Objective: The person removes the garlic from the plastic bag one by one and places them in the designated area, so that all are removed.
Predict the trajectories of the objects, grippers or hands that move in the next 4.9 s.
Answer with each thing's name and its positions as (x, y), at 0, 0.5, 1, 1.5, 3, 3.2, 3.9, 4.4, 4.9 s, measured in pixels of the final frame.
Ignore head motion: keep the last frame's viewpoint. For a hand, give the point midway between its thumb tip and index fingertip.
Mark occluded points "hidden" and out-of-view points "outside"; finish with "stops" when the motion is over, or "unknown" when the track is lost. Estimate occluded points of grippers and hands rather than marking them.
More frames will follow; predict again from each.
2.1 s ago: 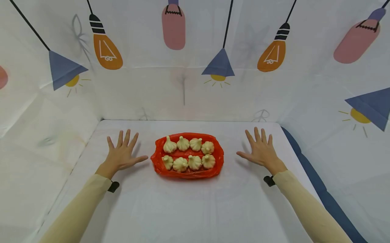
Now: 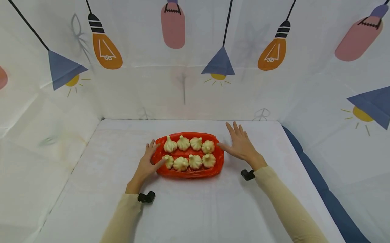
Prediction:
left hand: (162, 152) (166, 155) stops
right hand: (224, 134) (208, 133) (192, 132) (181, 133) (168, 144) (165, 146) (167, 149) (168, 148) (170, 147)

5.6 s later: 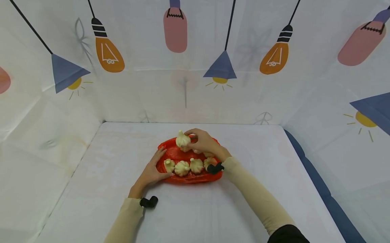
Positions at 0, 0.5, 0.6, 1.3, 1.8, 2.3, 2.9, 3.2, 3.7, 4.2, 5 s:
white garlic bulb: (183, 140) (203, 132) (208, 131) (227, 135) (231, 139) stops
right hand: (185, 141) (206, 133) (211, 132) (231, 137) (235, 141) (236, 144) (238, 144) (238, 143) (239, 143) (245, 134) (224, 125)

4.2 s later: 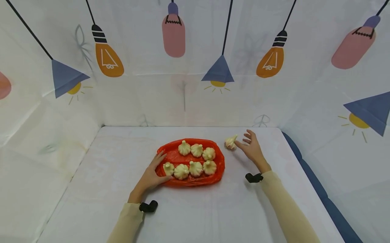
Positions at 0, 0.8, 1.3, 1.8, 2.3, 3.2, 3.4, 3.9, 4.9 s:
right hand: (243, 136) (222, 128) (203, 137) (191, 147) (184, 160) (183, 171) stops

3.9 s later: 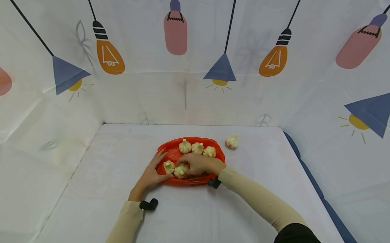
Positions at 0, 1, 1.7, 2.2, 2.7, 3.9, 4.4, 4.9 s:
white garlic bulb: (181, 171) (181, 169) (182, 157) (196, 142) (216, 132) (245, 133) (247, 137) (247, 141)
right hand: (180, 173) (181, 171) (184, 157) (200, 143) (221, 133) (252, 134) (254, 138) (252, 143)

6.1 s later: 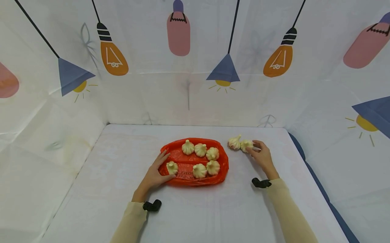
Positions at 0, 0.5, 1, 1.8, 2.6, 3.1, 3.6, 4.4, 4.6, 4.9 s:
right hand: (252, 145) (255, 143) (249, 142) (218, 142) (193, 150) (182, 156) (176, 160) (173, 166) (172, 167) (171, 168)

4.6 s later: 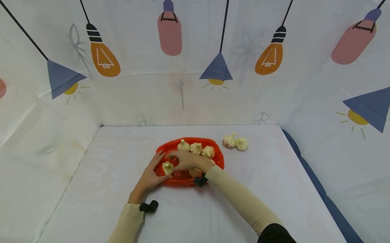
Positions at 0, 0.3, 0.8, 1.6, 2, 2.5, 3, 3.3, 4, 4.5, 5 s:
white garlic bulb: (168, 168) (168, 168) (167, 168) (168, 169) (169, 167) (173, 161) (182, 152) (186, 148) (203, 142) (213, 139) (226, 137)
right hand: (167, 168) (167, 168) (166, 170) (167, 170) (169, 168) (173, 162) (183, 153) (190, 149) (206, 143) (217, 139) (229, 137)

